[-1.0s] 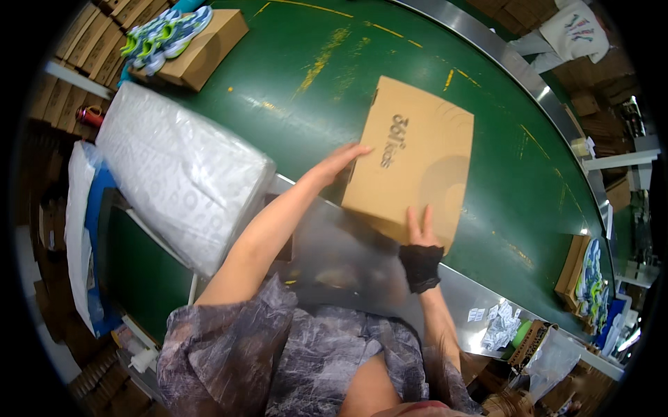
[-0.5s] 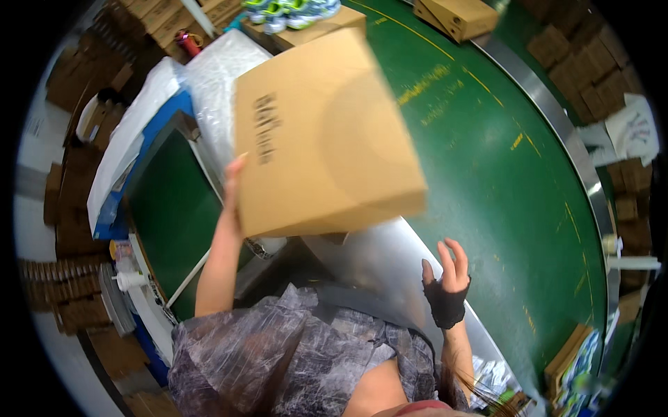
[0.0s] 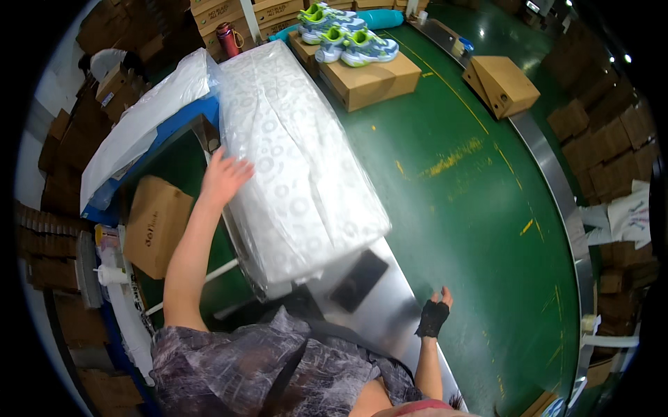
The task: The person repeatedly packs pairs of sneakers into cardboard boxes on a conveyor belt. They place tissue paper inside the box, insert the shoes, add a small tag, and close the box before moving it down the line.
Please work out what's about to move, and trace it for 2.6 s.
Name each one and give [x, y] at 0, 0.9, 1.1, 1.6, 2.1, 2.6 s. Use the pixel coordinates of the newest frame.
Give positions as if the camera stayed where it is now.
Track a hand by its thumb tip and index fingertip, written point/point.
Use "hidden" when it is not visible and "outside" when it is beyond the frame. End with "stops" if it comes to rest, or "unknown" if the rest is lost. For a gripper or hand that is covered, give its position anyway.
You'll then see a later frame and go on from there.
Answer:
brown shoebox topped with blue-green sneakers: [367, 69] [363, 78] [373, 79] [385, 96] [508, 345] outside
brown shoebox topped with blue-green sneakers: [316, 40] [306, 32] [319, 37] [348, 25] [488, 180] [514, 365]
left hand: [221, 148]/[239, 156] [304, 55]/[305, 59] [307, 61]/[306, 65] [299, 51]/[300, 56] [423, 294]/[398, 247] [317, 293]/[326, 282]
right hand: [436, 295]/[445, 289] [424, 304]/[430, 297] [412, 295]/[420, 289] [318, 185]/[333, 187] [321, 307]/[330, 303] [362, 334]/[365, 328]

